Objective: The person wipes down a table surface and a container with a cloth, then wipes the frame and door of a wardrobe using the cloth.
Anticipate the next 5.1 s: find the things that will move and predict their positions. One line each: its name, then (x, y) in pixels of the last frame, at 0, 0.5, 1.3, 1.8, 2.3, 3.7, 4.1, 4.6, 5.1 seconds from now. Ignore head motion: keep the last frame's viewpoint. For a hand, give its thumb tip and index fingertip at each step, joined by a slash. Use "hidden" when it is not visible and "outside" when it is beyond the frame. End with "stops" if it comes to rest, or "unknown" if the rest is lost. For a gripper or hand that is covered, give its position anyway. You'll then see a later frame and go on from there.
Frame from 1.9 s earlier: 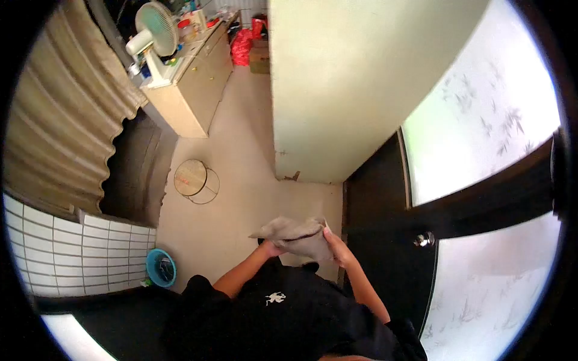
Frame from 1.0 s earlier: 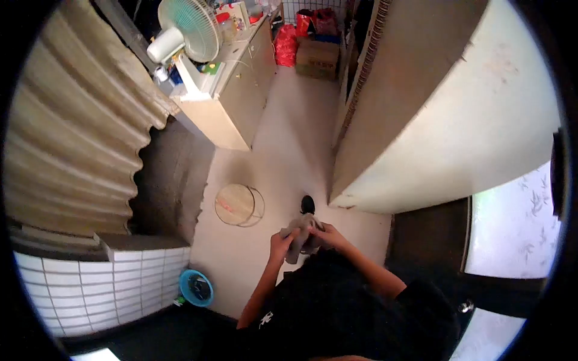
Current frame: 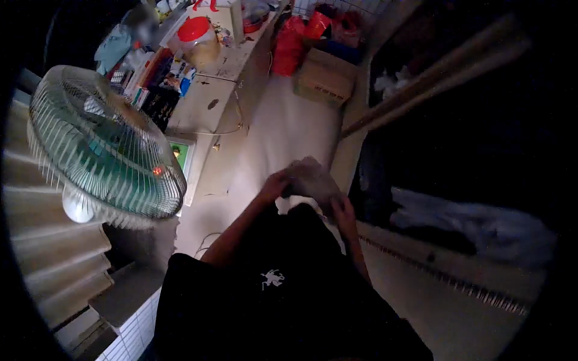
gray cleaning cloth: (312, 180) (249, 95) (211, 85) (201, 94) (200, 96) (202, 90) (207, 90) (220, 81) (211, 93)
left hand: (286, 168)/(288, 162) (237, 109)/(239, 109) (219, 88)/(205, 94) (195, 104)/(189, 106) (189, 114)/(188, 117) (202, 93)/(197, 103) (209, 90)/(207, 99) (229, 77)/(223, 83) (209, 98)/(200, 96)
right hand: (331, 194)/(332, 188) (266, 76)/(262, 69) (217, 91)/(204, 85) (207, 96)/(192, 93) (202, 102)/(187, 100) (211, 82)/(201, 84) (211, 87)/(204, 87) (219, 75)/(214, 73) (220, 88)/(210, 91)

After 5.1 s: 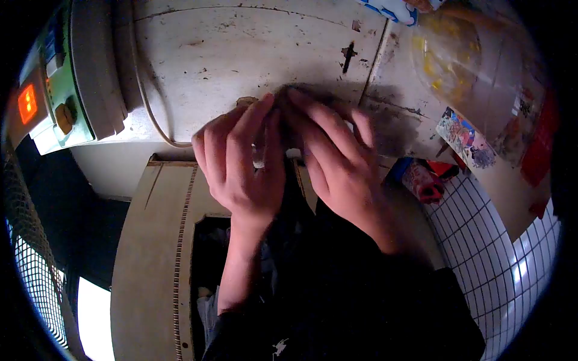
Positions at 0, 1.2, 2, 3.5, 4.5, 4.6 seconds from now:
gray cleaning cloth: (287, 126) (284, 113) (290, 121) (376, 142) (371, 158) (386, 159)
left hand: (267, 118)/(263, 97) (283, 143)/(271, 89) (304, 144)/(277, 93) (363, 164)/(382, 144) (360, 166)/(351, 160) (375, 173)/(366, 165)
right hand: (307, 144)/(294, 119) (282, 90)/(299, 108) (287, 92)/(302, 110) (381, 139)/(389, 144) (364, 125)/(383, 141) (376, 130)/(392, 145)

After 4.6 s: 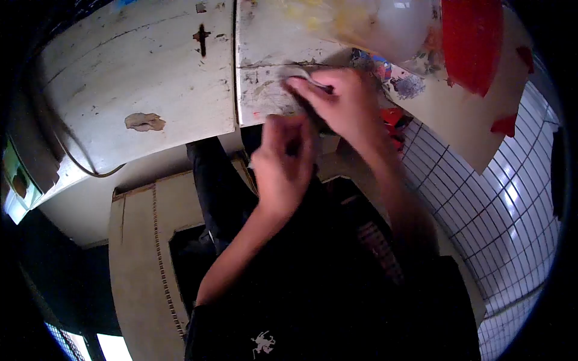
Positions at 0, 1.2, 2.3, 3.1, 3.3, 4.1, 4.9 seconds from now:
gray cleaning cloth: (309, 110) (283, 131) (292, 127) (288, 116) (286, 115) (282, 117) (280, 123)
left hand: (301, 128)/(289, 123) (287, 150)/(278, 145) (294, 150)/(281, 142) (289, 138)/(277, 130) (291, 136)/(279, 131) (280, 135)/(266, 133) (275, 146)/(261, 140)
right hand: (287, 83)/(312, 95) (274, 107)/(293, 117) (284, 107)/(310, 119) (272, 93)/(300, 98) (269, 88)/(301, 95) (270, 88)/(293, 93) (268, 104)/(299, 110)

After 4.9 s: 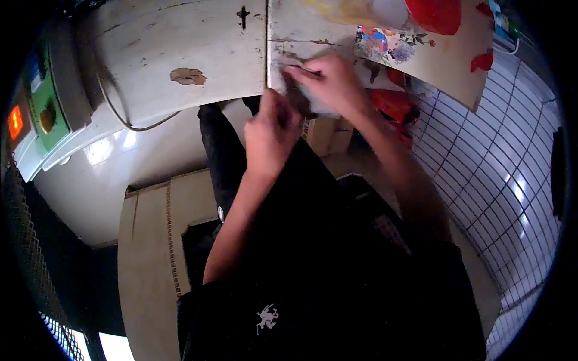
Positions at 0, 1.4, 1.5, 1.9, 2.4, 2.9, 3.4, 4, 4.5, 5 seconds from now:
gray cleaning cloth: (296, 90) (286, 119) (288, 122) (295, 136) (325, 131) (335, 115) (330, 107) (321, 114) (330, 114) (330, 114)
left hand: (292, 110)/(281, 103) (283, 147)/(270, 118) (280, 142)/(273, 119) (285, 156)/(286, 156) (308, 149)/(311, 143) (332, 89)/(338, 109) (321, 84)/(327, 89) (313, 75)/(322, 86) (319, 80)/(324, 81) (319, 86)/(324, 95)
right hand: (286, 74)/(312, 82) (294, 133)/(297, 125) (301, 150)/(300, 134) (332, 126)/(327, 105) (326, 131)/(327, 119) (331, 95)/(336, 97) (326, 84)/(328, 75) (318, 81)/(322, 74) (322, 85)/(325, 78) (323, 88)/(325, 78)

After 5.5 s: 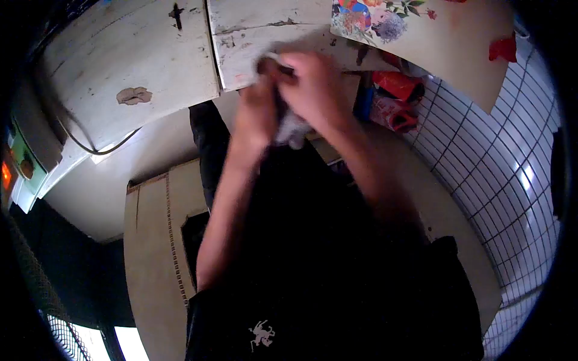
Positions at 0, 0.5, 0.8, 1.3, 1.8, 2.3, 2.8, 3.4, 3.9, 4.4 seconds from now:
gray cleaning cloth: (285, 110) (289, 97) (276, 96) (282, 80) (291, 92) (296, 99) (301, 92) (231, 142) (235, 146) (225, 50)
left hand: (266, 65)/(285, 82) (267, 56)/(264, 53) (265, 72)/(262, 57) (276, 61)/(268, 55) (270, 62)/(261, 51) (277, 69)/(271, 62) (282, 62)/(274, 53) (215, 121)/(216, 114) (202, 155)/(211, 128) (235, 74)/(232, 23)
right hand: (273, 69)/(284, 65) (269, 49)/(276, 44) (263, 44)/(273, 42) (268, 43)/(275, 36) (265, 46)/(276, 46) (275, 55)/(290, 58) (278, 46)/(280, 41) (235, 101)/(244, 96) (271, 154)/(277, 138) (223, 74)/(224, 24)

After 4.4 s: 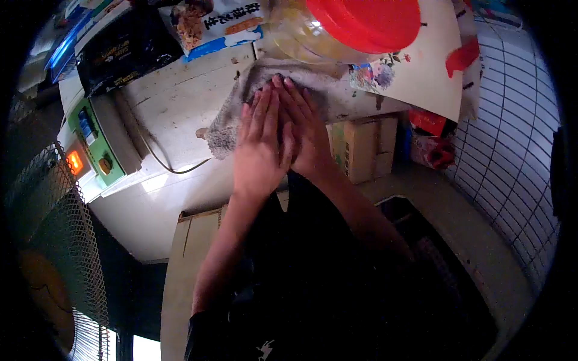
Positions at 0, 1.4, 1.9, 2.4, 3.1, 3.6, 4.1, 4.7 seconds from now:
gray cleaning cloth: (275, 106) (300, 136) (393, 161) (465, 155) (363, 115) (352, 62) (269, 122) (283, 70)
clear plastic jar with red lid: (341, 27) (341, 27) (341, 10) (310, 78) (294, 82) (286, 83) (300, 79) (303, 72)
left hand: (283, 123)/(278, 89) (286, 149)/(288, 142) (407, 75)/outside (331, 159)/outside (311, 148)/(285, 21) (308, 154)/(266, 30) (296, 122)/(266, 36) (307, 144)/(276, 42)
right hand: (275, 123)/(273, 88) (298, 191)/(291, 123) (405, 179)/(384, 135) (457, 178)/(475, 137) (331, 155)/(340, 100) (332, 75)/(347, 42) (268, 166)/(250, 102) (251, 113)/(252, 55)

